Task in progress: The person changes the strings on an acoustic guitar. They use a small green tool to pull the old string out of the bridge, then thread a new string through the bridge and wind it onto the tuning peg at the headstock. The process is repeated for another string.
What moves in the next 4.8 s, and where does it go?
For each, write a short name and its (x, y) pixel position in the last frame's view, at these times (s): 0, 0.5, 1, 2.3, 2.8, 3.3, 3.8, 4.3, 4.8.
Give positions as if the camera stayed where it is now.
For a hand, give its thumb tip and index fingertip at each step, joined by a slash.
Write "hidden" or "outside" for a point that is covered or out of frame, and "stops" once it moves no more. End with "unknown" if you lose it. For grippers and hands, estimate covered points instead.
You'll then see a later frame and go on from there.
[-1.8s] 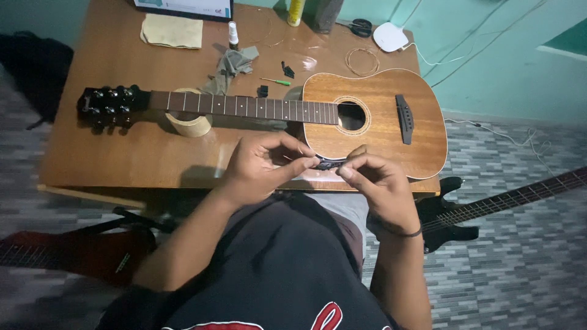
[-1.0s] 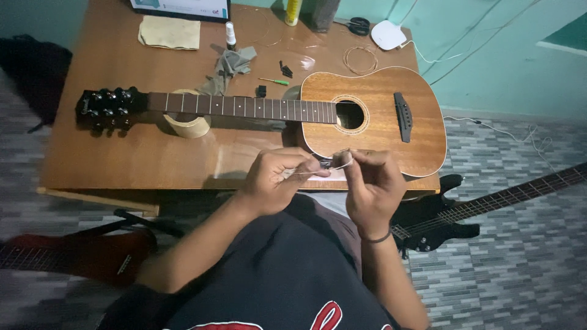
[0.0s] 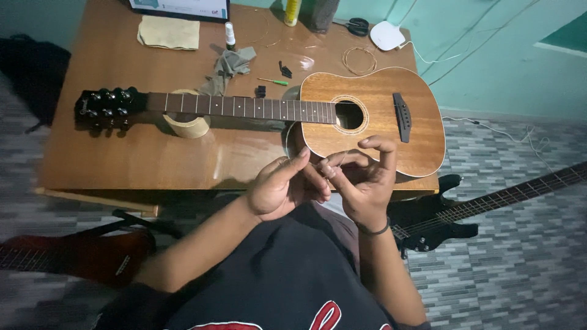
short piece of guitar string: (327, 172) (330, 171) (333, 173) (312, 167) (302, 153) (298, 148) hidden hidden hidden
left hand: (304, 151)/(326, 184) (304, 157)/(313, 187) (304, 167)/(313, 186) (281, 157)/(306, 180) (271, 153)/(285, 166) (284, 141)/(282, 147) (298, 104)/(295, 86) (267, 112)/(259, 94) (95, 65)/(96, 70)
right hand: (328, 169)/(366, 144) (354, 156)/(384, 138) (358, 154)/(379, 145) (325, 146)/(357, 137) (317, 153)/(317, 150) (306, 155)/(304, 153) (383, 35)/(381, 29) (372, 40)/(384, 29) (233, 105)/(233, 95)

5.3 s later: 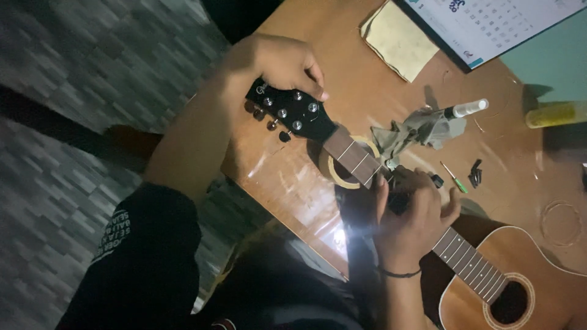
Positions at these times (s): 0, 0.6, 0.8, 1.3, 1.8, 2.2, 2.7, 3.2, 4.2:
left hand: (327, 97)/(320, 95) (328, 99)/(311, 83) (310, 90)/(305, 91) (332, 104)/(311, 94) (337, 105)/(320, 105) (336, 107)/(312, 102) (329, 102)/(316, 85) (335, 105)/(312, 98) (339, 93)/(305, 90)

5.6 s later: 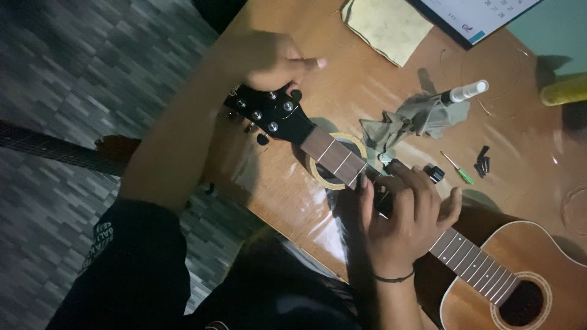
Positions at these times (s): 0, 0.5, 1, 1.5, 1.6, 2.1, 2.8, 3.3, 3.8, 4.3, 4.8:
black tuning peg knob: (296, 94) (297, 94) (297, 94) (296, 93) (295, 94) (282, 92) stops
left hand: (327, 63)/(285, 90) (325, 71)/(295, 96) (327, 69)/(304, 104) (325, 54)/(291, 98) (324, 59)/(297, 103) (280, 101)/(278, 78) (281, 121)/(267, 107) (288, 96)/(269, 102) (274, 109)/(262, 103) (272, 111)/(256, 112) (271, 113)/(263, 115)
right hand: (368, 175)/(385, 187) (369, 176)/(387, 185) (368, 176)/(387, 184) (367, 176)/(388, 188) (367, 176)/(388, 187) (353, 173)/(362, 169) (295, 116)/(303, 112) (305, 121)/(304, 110) (310, 133)/(305, 113) (295, 120)/(299, 113) (297, 122)/(297, 111)

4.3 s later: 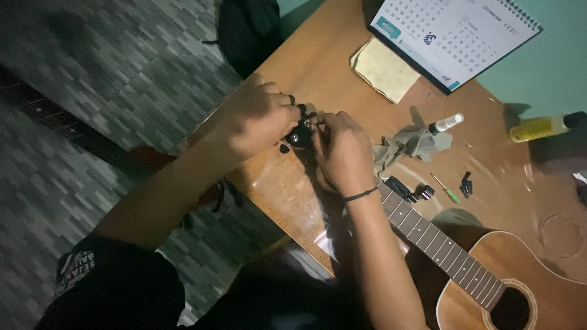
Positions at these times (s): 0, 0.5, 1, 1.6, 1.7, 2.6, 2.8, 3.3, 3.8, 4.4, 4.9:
left hand: (296, 123)/(285, 121) (297, 122)/(290, 124) (299, 123)/(291, 128) (293, 126)/(293, 115) (294, 128)/(297, 115) (291, 116)/(280, 96) (296, 119)/(286, 100) (302, 125)/(302, 122) (299, 118)/(304, 117) (300, 119)/(301, 113) (303, 112)/(297, 114)
right hand: (315, 129)/(318, 125) (317, 130)/(316, 123) (316, 131)/(315, 126) (318, 131)/(316, 125) (318, 132)/(316, 124) (319, 125)/(317, 122) (320, 128)/(318, 125) (324, 109)/(328, 113) (312, 108)/(310, 110) (313, 114)/(315, 118) (323, 124)/(326, 122)

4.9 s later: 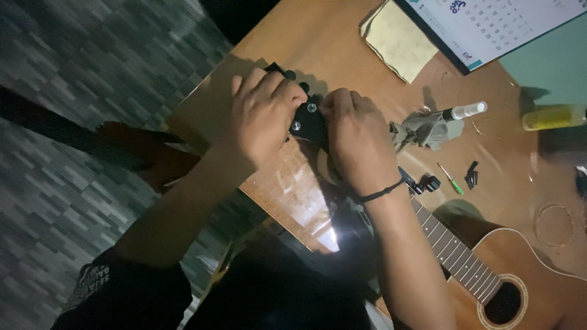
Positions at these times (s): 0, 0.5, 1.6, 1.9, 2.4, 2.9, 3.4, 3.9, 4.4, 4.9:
left hand: (304, 97)/(296, 98) (297, 101)/(297, 96) (315, 109)/(298, 109) (310, 104)/(301, 98) (310, 106)/(306, 102) (308, 105)/(307, 96) (304, 98)/(301, 95) (307, 104)/(303, 107) (296, 110)/(298, 106) (293, 111)/(295, 109)
right hand: (327, 112)/(331, 110) (322, 115)/(319, 110) (324, 117)/(319, 112) (324, 123)/(321, 118) (328, 120)/(325, 117) (333, 117)/(327, 118) (331, 127)/(326, 117) (330, 131)/(318, 117) (327, 129)/(319, 112) (328, 123)/(323, 113)

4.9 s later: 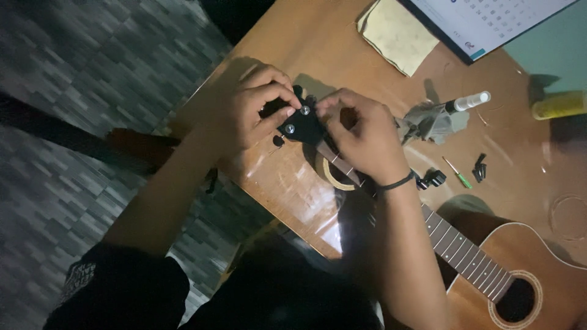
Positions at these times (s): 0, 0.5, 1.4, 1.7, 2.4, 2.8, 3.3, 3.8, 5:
left hand: (289, 108)/(292, 107) (286, 105)/(293, 102) (278, 102)/(296, 100) (298, 105)/(296, 100) (297, 104)/(303, 92) (301, 107)/(302, 100) (288, 98)/(289, 92) (302, 87)/(288, 82) (300, 106)/(298, 103)
right hand: (325, 119)/(320, 109) (317, 96)/(317, 107) (333, 149)/(322, 111) (313, 128)/(315, 112) (315, 120)/(319, 119) (316, 122)/(321, 124) (319, 122)/(321, 120) (321, 123)/(324, 122) (318, 126)/(316, 118)

